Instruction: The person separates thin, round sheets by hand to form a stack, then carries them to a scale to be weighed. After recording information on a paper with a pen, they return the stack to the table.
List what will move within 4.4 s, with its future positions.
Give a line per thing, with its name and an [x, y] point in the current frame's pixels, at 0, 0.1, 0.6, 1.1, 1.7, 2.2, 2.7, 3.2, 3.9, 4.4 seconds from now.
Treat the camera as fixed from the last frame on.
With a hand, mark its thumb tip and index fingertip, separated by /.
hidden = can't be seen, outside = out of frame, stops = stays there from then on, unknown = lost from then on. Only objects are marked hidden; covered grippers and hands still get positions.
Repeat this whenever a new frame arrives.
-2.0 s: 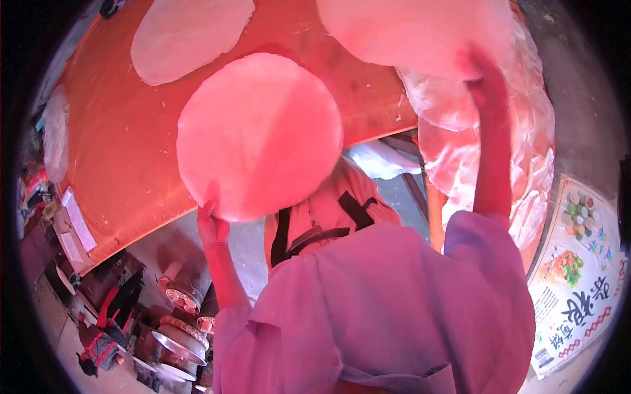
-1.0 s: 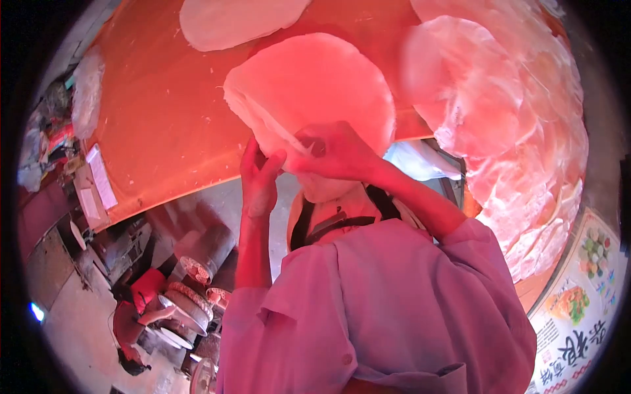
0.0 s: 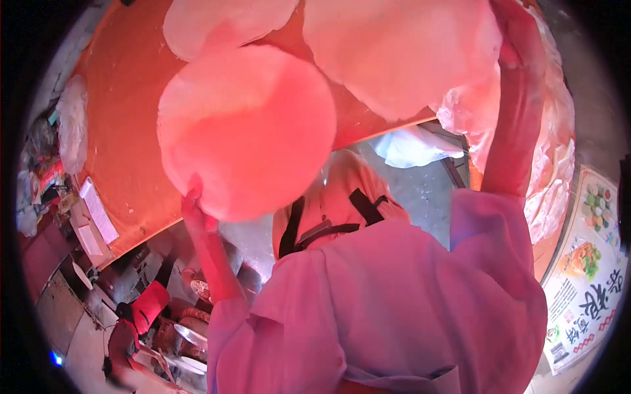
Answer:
stack of thin round sheets: [246, 132] [252, 131] [241, 130] [228, 138] [237, 128] [251, 134] [240, 135] [235, 132] [247, 131] [252, 130]
thin round sheet: [402, 49] [407, 35] [399, 33] [399, 33] [399, 33] hidden hidden hidden hidden hidden
thin round sheet: hidden hidden [218, 135] [213, 151] [231, 140] [339, 49] [401, 72] [392, 68] stops
thin round sheet: hidden hidden hidden hidden hidden hidden hidden [234, 135] outside outside
left hand: [197, 186]/[197, 166] [203, 188]/[202, 174] [219, 171]/[219, 153] [219, 176]/[216, 163] [215, 185]/[209, 172] [210, 189]/[211, 174] [195, 194]/[199, 172] [214, 182]/[210, 168] stops
right hand: outside [501, 21]/[495, 20] [240, 185]/[240, 161] [237, 185]/[239, 180] [232, 171]/[242, 166] outside [455, 107]/[466, 102] [244, 158]/[242, 148] unknown

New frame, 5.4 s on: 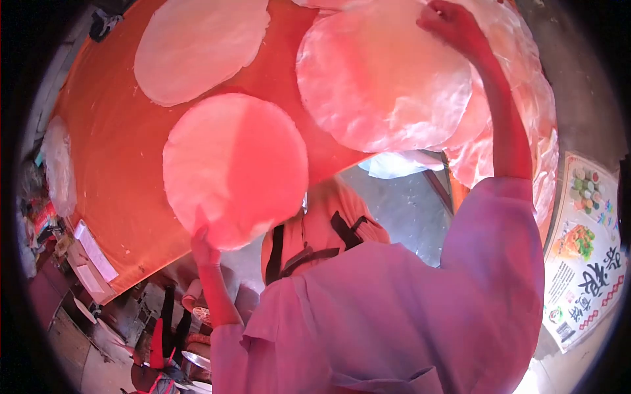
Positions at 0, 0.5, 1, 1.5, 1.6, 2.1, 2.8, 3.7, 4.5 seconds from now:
stack of thin round sheets: [236, 169] [235, 170] [227, 171] [224, 173] [225, 173] [229, 189] [215, 188] [217, 204] [213, 182]
thin round sheet: hidden hidden [205, 194] [209, 197] [213, 188] [250, 90] [327, 16] stops
thin round sheet: hidden hidden hidden hidden hidden hidden hidden [265, 125] outside
left hand: [204, 226]/[203, 212] [195, 235]/[195, 219] [203, 224]/[201, 207] [201, 227]/[199, 216] [201, 225]/[200, 215] [197, 243]/[194, 229] [196, 244]/[191, 221] [199, 255]/[193, 237] [196, 243]/[190, 221]
right hand: [422, 23]/[427, 17] [445, 87]/[462, 67] [232, 225]/[225, 210] [223, 213]/[220, 198] [218, 216]/[214, 202] [267, 7]/[265, 18] [231, 195]/[225, 172] [269, 119]/[266, 110] [277, 39]/[278, 28]

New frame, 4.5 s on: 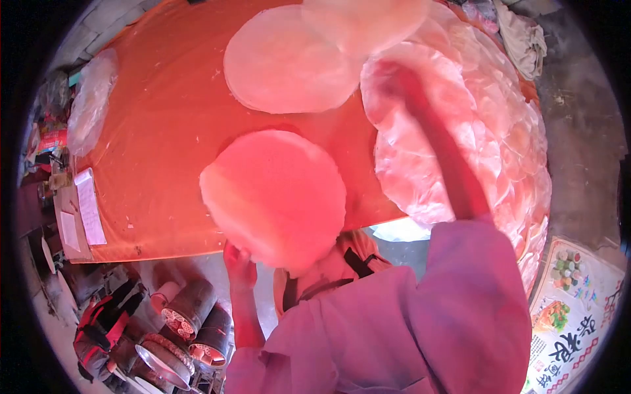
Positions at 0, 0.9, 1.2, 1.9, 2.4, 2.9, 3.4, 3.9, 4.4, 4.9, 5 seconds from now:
stack of thin round sheets: [274, 197] [230, 229] [235, 210] [400, 134] [418, 160] [418, 160] [418, 160] [418, 160] [418, 160] hidden hidden
small stack of thin round sheets: [290, 61] [290, 61] [290, 61] [290, 61] [294, 53] [247, 126] [246, 183] [241, 178] [244, 181] [241, 188] [239, 190]
thin round sheet: [363, 18] hidden hidden hidden [340, 8] stops
thin round sheet: hidden [349, 96] [334, 73] stops
thin round sheet: hidden hidden hidden hidden hidden hidden hidden [248, 161] [252, 145] [456, 136] [409, 150]
left hand: [248, 247]/[241, 225] [204, 264]/[202, 255] [207, 250]/[206, 236] [259, 117]/[259, 118] [281, 85]/[278, 76] [202, 166]/[200, 154] [214, 234]/[219, 215] [216, 226]/[217, 209] [217, 227]/[214, 215] [210, 236]/[216, 222] [211, 240]/[215, 223]
right hand: [387, 105]/[388, 95] [441, 58]/[438, 50] [354, 139]/[357, 122] [465, 147]/[462, 138] [427, 215]/[433, 200] [376, 223]/[380, 208] [233, 247]/[234, 228] [232, 237]/[237, 220] [254, 219]/[255, 216] [466, 199]/[459, 184] [391, 197]/[391, 187]

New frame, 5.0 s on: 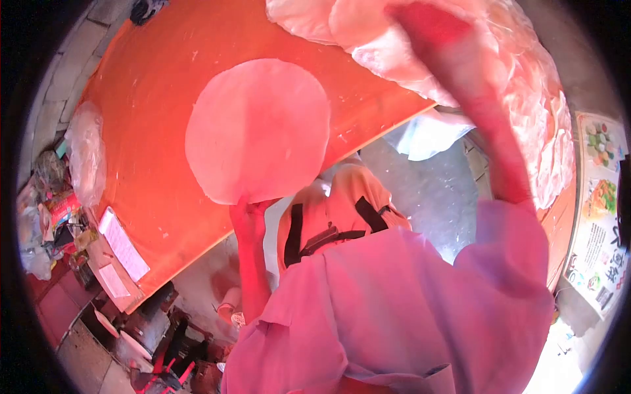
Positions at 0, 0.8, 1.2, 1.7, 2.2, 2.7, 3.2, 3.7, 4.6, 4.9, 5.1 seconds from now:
small stack of thin round sheets: [257, 131] [274, 124] [358, 92] [450, 90] [553, 161] [533, 195] stops
thin round sheet: hidden hidden hidden hidden hidden [561, 188] [558, 182] [576, 218] [550, 182] [545, 181] [541, 179]
thin round sheet: hidden hidden hidden hidden hidden hidden hidden hidden [542, 165] [536, 162] [530, 161]
left hand: [245, 191]/[245, 175] [258, 197]/[269, 185] [313, 160]/[324, 143] [406, 130]/[404, 115] [456, 145]/[454, 142] [498, 188]/[496, 185] [502, 192]/[498, 189] [521, 163]/[517, 162] [553, 168]/[551, 172] [549, 171]/[547, 172] [539, 173]/[538, 170]
right hand: [399, 24]/[395, 21] [318, 115]/[311, 100] [407, 92]/[402, 76] [498, 113]/[498, 97] [558, 202]/[559, 199] [537, 230]/[529, 232] [549, 203]/[546, 209] [594, 216]/[592, 217] [550, 186]/[553, 181] [551, 188]/[551, 185] [550, 186]/[548, 187]

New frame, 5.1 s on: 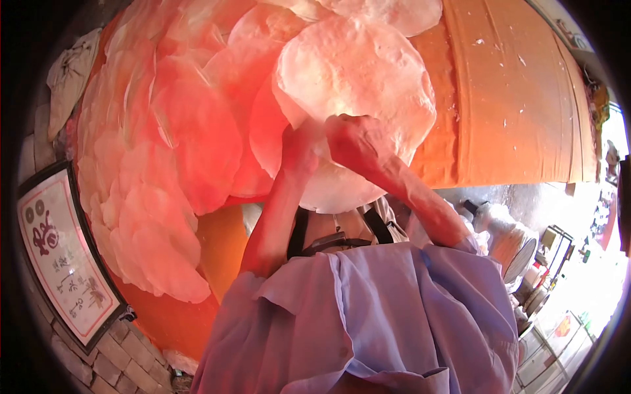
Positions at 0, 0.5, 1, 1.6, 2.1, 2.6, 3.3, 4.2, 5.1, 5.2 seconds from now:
thin round sheet: [357, 84] [488, 27] [395, 39] stops
thin round sheet: [311, 103] [330, 90] [293, 91] stops
thin round sheet: outside outside outside outside [159, 74] [223, 149] [368, 44] hidden [395, 28] [395, 28]
thin round sheet: hidden hidden hidden hidden hidden [209, 176] [238, 167] [183, 150] [398, 123] [401, 120]
left hand: [315, 124]/[316, 115] [287, 127]/[294, 122] [243, 158]/[243, 152] [244, 199]/[246, 194] [184, 185]/[195, 166] [192, 209]/[193, 191] [211, 226]/[211, 212] [128, 159]/[116, 120] [272, 173]/[275, 164] [266, 177]/[269, 168]

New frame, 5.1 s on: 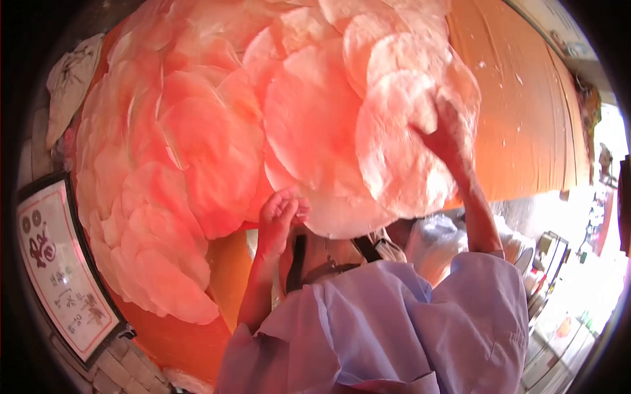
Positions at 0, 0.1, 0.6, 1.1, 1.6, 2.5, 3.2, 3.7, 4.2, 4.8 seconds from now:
thin round sheet: hidden hidden outside outside [194, 152] [257, 169] [253, 174] [260, 165] [250, 164] [324, 111]
left hand: [293, 200]/[294, 190] [287, 204]/[288, 194] [271, 216]/[273, 210] [249, 211]/[251, 201] [220, 229]/[214, 199] [236, 233]/[231, 213] [247, 229]/[241, 214] [248, 237]/[246, 226] [220, 268]/[216, 265] [208, 241]/[200, 237]
right hand: [413, 125]/[433, 93] [385, 120]/[396, 90] [282, 2]/outside unknown

